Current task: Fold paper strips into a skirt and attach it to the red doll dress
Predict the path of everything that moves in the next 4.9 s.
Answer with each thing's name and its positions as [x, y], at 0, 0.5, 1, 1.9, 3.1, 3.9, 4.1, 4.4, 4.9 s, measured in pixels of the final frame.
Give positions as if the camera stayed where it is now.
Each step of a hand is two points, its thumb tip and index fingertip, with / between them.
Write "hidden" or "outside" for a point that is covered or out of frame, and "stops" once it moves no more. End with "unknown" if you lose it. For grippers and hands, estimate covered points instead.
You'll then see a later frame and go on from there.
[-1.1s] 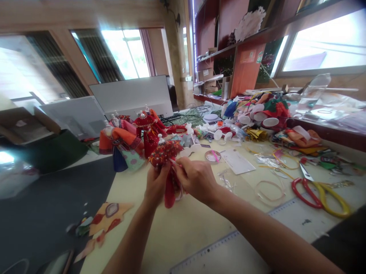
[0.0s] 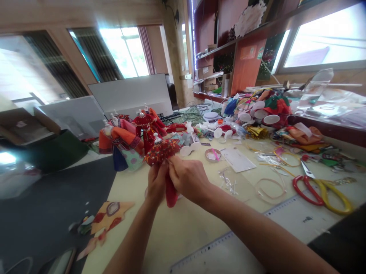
red doll dress on stand: [165, 164] [159, 161] [159, 161] [165, 162] [166, 164] [167, 163] [167, 163] [167, 163] [176, 165]
left hand: [166, 161]/[167, 156] [163, 157]/[161, 150] [165, 158]/[164, 152] [167, 160]/[167, 156] [168, 161]/[168, 157] [167, 160]/[168, 156] [168, 161]/[169, 158] [168, 161]/[169, 157] [169, 163]/[173, 157]
right hand: [172, 165]/[173, 168] [171, 163]/[170, 165] [169, 163]/[169, 166] [174, 168]/[174, 172] [177, 166]/[175, 166] [177, 166]/[176, 168] [176, 167]/[176, 170] [176, 167]/[176, 170] [187, 167]/[184, 168]

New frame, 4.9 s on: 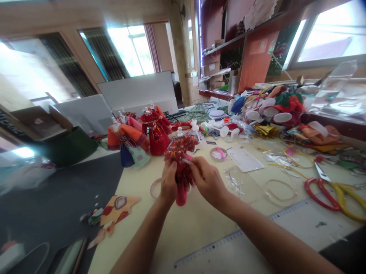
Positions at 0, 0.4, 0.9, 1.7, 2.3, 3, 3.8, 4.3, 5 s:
red doll dress on stand: [181, 162] [186, 164] [186, 170] [185, 167] [184, 165] [184, 163] [184, 166] stops
small white paper strip: [187, 161] hidden hidden [194, 163] [194, 166] [179, 199] [186, 236] stops
orange patterned fabric piece: [119, 209] [119, 209] [119, 209] [119, 209] [119, 209] [119, 209] [119, 209] [125, 207] [110, 202]
left hand: [175, 160]/[178, 155] [188, 162]/[178, 148] [186, 171]/[184, 156] [188, 165]/[183, 157] [187, 165]/[182, 156] [186, 168]/[182, 156] [157, 181]/[159, 164] [114, 206]/[121, 203] [96, 196]/[100, 196]
right hand: [193, 165]/[190, 166] [197, 161]/[196, 162] [197, 162]/[195, 161] [200, 164]/[201, 167] [200, 166]/[200, 170] [185, 196]/[188, 199] [192, 230]/[190, 237] [189, 232]/[190, 240] [188, 231]/[190, 239]

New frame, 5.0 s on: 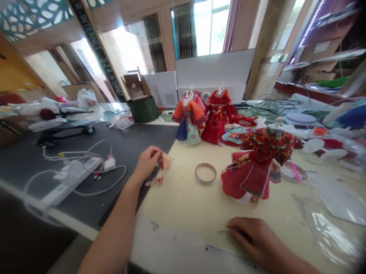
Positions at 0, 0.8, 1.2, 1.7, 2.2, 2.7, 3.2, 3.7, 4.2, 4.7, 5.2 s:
red doll dress on stand: [259, 165] [259, 165] [259, 165] [259, 165] [256, 163] [255, 160] [258, 148] [242, 118] [212, 125] stops
small white paper strip: [225, 230] [224, 230] [230, 225] outside [333, 254] hidden hidden hidden hidden hidden hidden
orange patterned fabric piece: [164, 161] [149, 156] [175, 166] [173, 169] [175, 171] [182, 163] hidden hidden hidden hidden hidden
left hand: [160, 152]/[161, 153] [144, 149]/[145, 146] [174, 157]/[173, 153] [170, 162]/[172, 160] [175, 165]/[175, 162] [181, 159]/[182, 162] [213, 138]/[214, 140] [208, 151]/[211, 151] [204, 150]/[207, 151] [209, 151]/[212, 148] [208, 150]/[212, 148]
right hand: [230, 229]/[228, 236] [231, 228]/[229, 236] [238, 226]/[233, 230] [344, 245]/[339, 243] [257, 190]/[261, 166] [243, 178]/[244, 181] [250, 165]/[249, 170] [231, 133]/[231, 138] [210, 136]/[211, 137] [210, 142]/[212, 141] [210, 144]/[211, 141]

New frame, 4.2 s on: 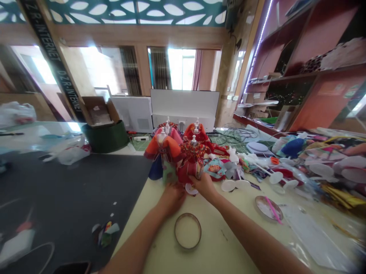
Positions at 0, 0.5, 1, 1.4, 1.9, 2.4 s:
left hand: [184, 193]/[188, 193] [190, 193]/[192, 189] [189, 191]/[192, 187] [190, 189]/[193, 185] [190, 186]/[193, 183] [190, 187]/[192, 187]
right hand: [189, 173]/[191, 174] [190, 180]/[192, 178] [190, 182]/[191, 177] [190, 180]/[191, 175] [190, 178]/[191, 173] [190, 182]/[191, 177]

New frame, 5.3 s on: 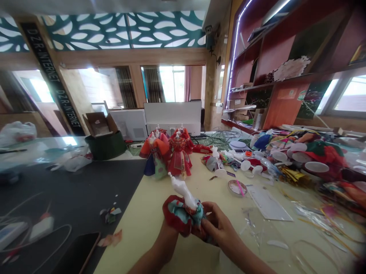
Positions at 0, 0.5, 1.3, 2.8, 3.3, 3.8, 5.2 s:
orange patterned fabric piece: hidden hidden hidden hidden [184, 248] hidden [219, 229]
teal floral fabric with red border: [184, 214] [195, 217] [190, 243] [203, 241] [216, 250] [210, 250] [229, 198]
white plastic mannequin stand: [185, 194] [193, 188] [218, 192] [209, 175] stops
left hand: [192, 210]/[185, 210] [186, 207]/[183, 199] [179, 222]/[183, 215] [177, 207]/[191, 218] [186, 228]/[186, 232] [185, 231]/[187, 235] [212, 215]/[216, 213]
right hand: [202, 216]/[200, 206] [209, 224]/[200, 209] [212, 189]/[211, 194] [220, 202]/[223, 208] [231, 196]/[234, 199] [206, 229]/[206, 214] [243, 187]/[241, 186]

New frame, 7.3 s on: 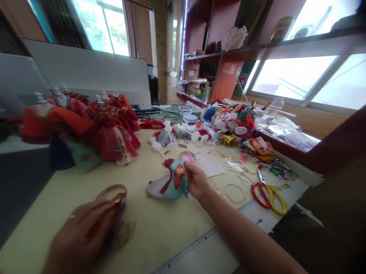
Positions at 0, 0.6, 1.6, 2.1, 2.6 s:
orange patterned fabric piece: [119, 227] [84, 236] hidden hidden hidden
teal floral fabric with red border: [172, 181] [155, 203] [147, 190] [133, 204] [126, 210]
left hand: [114, 215]/[115, 206] [139, 202]/[143, 199] [98, 196]/[109, 187] [107, 198]/[115, 186] [104, 195]/[114, 190]
right hand: [183, 160]/[179, 167] [171, 175]/[166, 179] [191, 157]/[189, 161] [154, 210]/[149, 192] [152, 224]/[151, 232]

